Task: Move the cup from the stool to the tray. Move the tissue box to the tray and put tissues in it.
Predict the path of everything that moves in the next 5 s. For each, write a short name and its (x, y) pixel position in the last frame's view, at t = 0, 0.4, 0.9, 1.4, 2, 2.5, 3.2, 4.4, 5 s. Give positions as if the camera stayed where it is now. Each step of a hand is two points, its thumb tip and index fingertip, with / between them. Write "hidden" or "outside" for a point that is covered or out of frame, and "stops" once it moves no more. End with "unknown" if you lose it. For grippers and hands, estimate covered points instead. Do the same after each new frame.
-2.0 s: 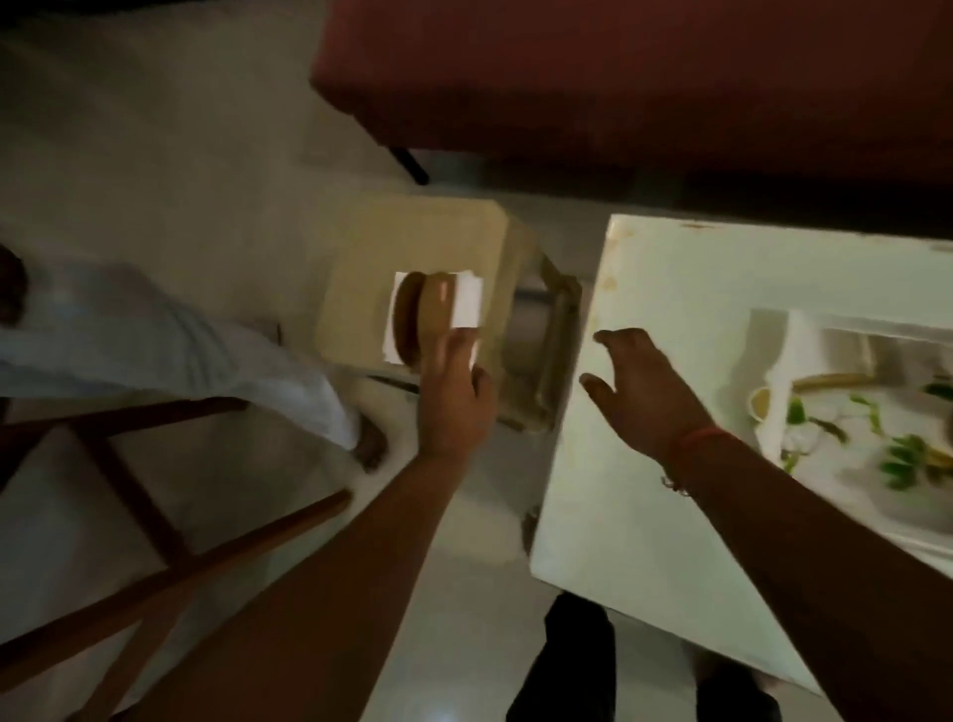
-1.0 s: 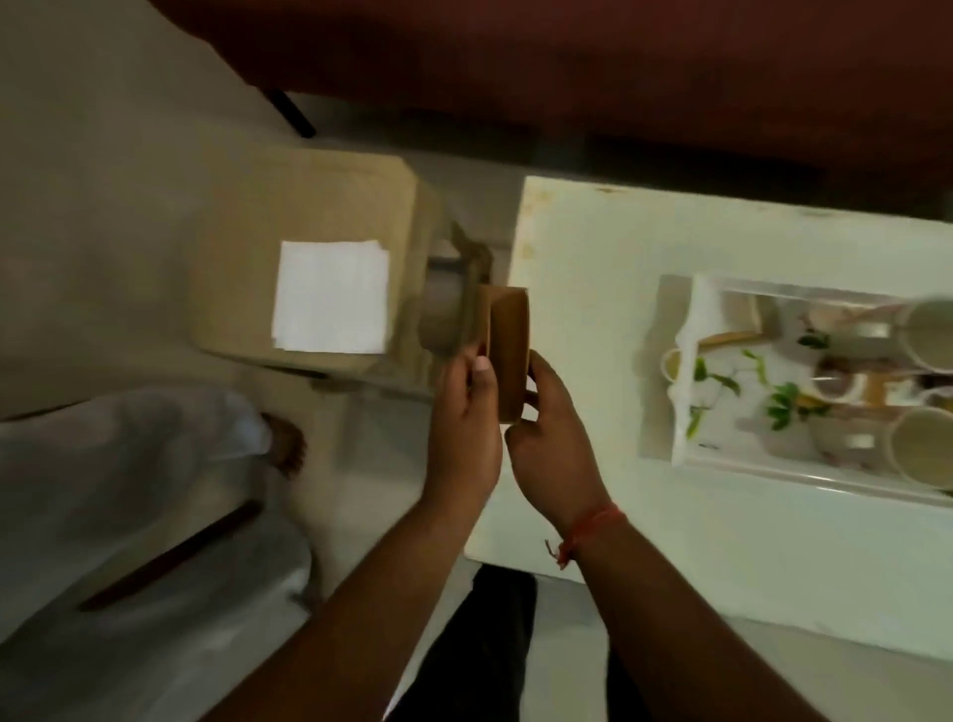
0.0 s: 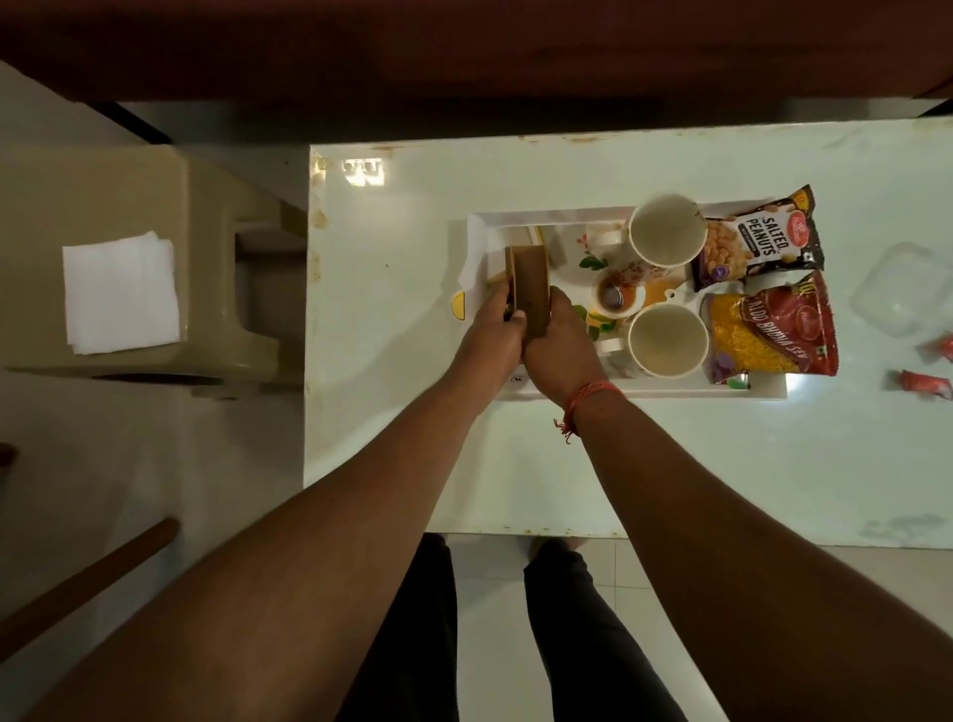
stack of white tissues: (121, 293) (121, 293) (121, 293) (134, 288) (258, 378) (381, 413) (476, 417) (427, 352) (479, 318)
left hand: (521, 313)/(520, 273) (422, 326)/(421, 299) (65, 341)/(52, 339) (99, 317)/(104, 321) (235, 397)/(235, 373) (327, 418)/(333, 389) (445, 383)/(443, 373) (433, 352)/(456, 361) (482, 313)/(464, 301)
right hand: (520, 330)/(521, 300) (521, 365)/(544, 293) (181, 341)/(208, 312) (149, 300)/(198, 288) (307, 384)/(316, 382) (428, 385)/(420, 371) (493, 411)/(488, 411) (439, 429)/(421, 375) (505, 394)/(516, 374)

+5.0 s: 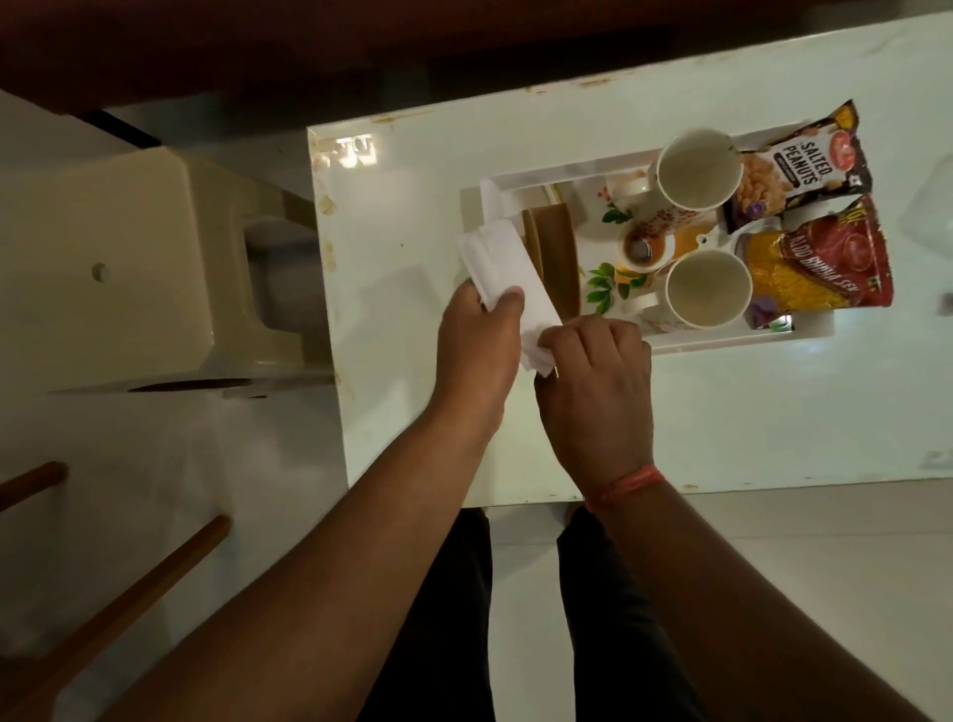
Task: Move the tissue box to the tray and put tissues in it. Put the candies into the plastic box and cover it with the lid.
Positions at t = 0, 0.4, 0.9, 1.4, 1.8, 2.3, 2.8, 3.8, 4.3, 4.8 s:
stack of white tissues: (511, 287) (569, 278) (566, 279) (562, 266) stops
clear plastic box: (935, 208) (935, 208) (935, 208) (935, 208) (935, 208) (935, 208) (935, 208) (938, 217) (949, 222) (949, 222)
left hand: (514, 282)/(492, 271) (552, 193)/(556, 189) (547, 197)/(545, 193) (494, 210)/(478, 223) (465, 286)/(443, 276) (541, 447)/(512, 417) outside outside/(942, 210) (929, 345)/(886, 298) (926, 338)/(887, 304)
right hand: (545, 364)/(554, 341) (563, 326)/(576, 313) (568, 327)/(582, 310) (580, 374)/(602, 355) (673, 399)/(690, 382) (844, 372)/(852, 354) outside outside outside outside

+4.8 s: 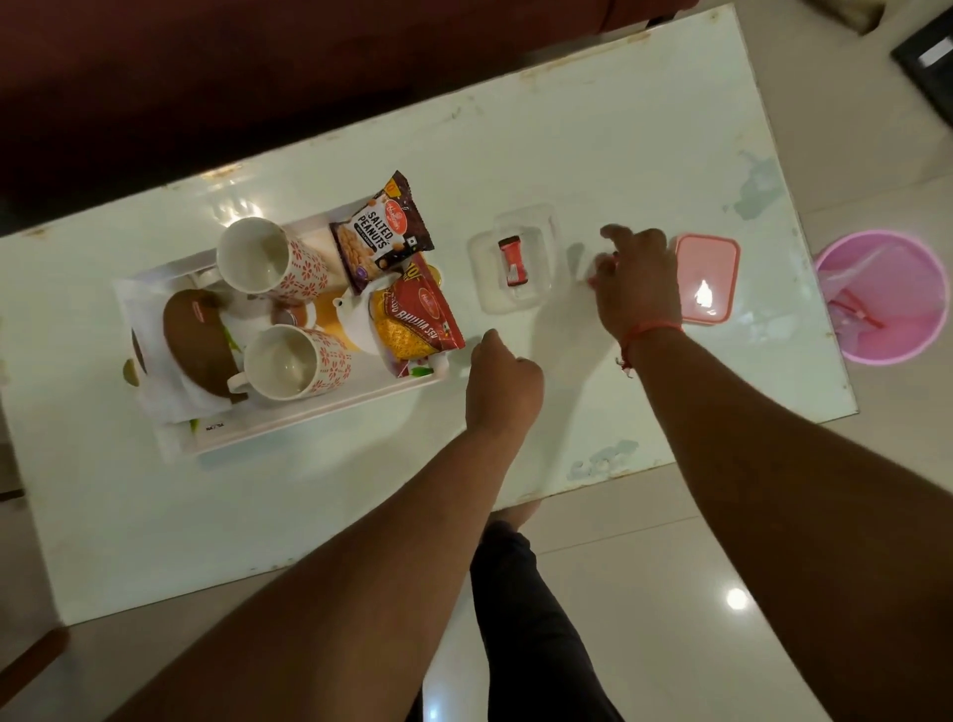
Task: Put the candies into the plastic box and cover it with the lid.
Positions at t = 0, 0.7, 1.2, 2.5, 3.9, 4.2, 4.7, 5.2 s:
clear plastic box: (515, 260) (515, 260) (515, 260) (515, 260) (526, 277) (537, 271) (534, 277) (531, 277)
red wrapped candy: (605, 268) (524, 239) (524, 239) (524, 239) hidden hidden hidden hidden
pink plastic lid: (703, 278) (703, 278) (703, 278) (644, 268) (528, 263) (539, 259) (536, 267) (532, 266)
left hand: (516, 366)/(498, 336) (525, 361)/(511, 333) (538, 365)/(528, 339) (552, 345)/(559, 331) (496, 262)/(489, 249) (507, 260)/(496, 245) (505, 262)/(497, 251) (498, 264)/(491, 250)
right hand: (603, 257)/(606, 234) (568, 227)/(572, 191) (651, 368)/(670, 337) (618, 306)/(659, 270) (560, 252)/(568, 240) (573, 243)/(576, 229) (579, 247)/(570, 233) (574, 249)/(567, 241)

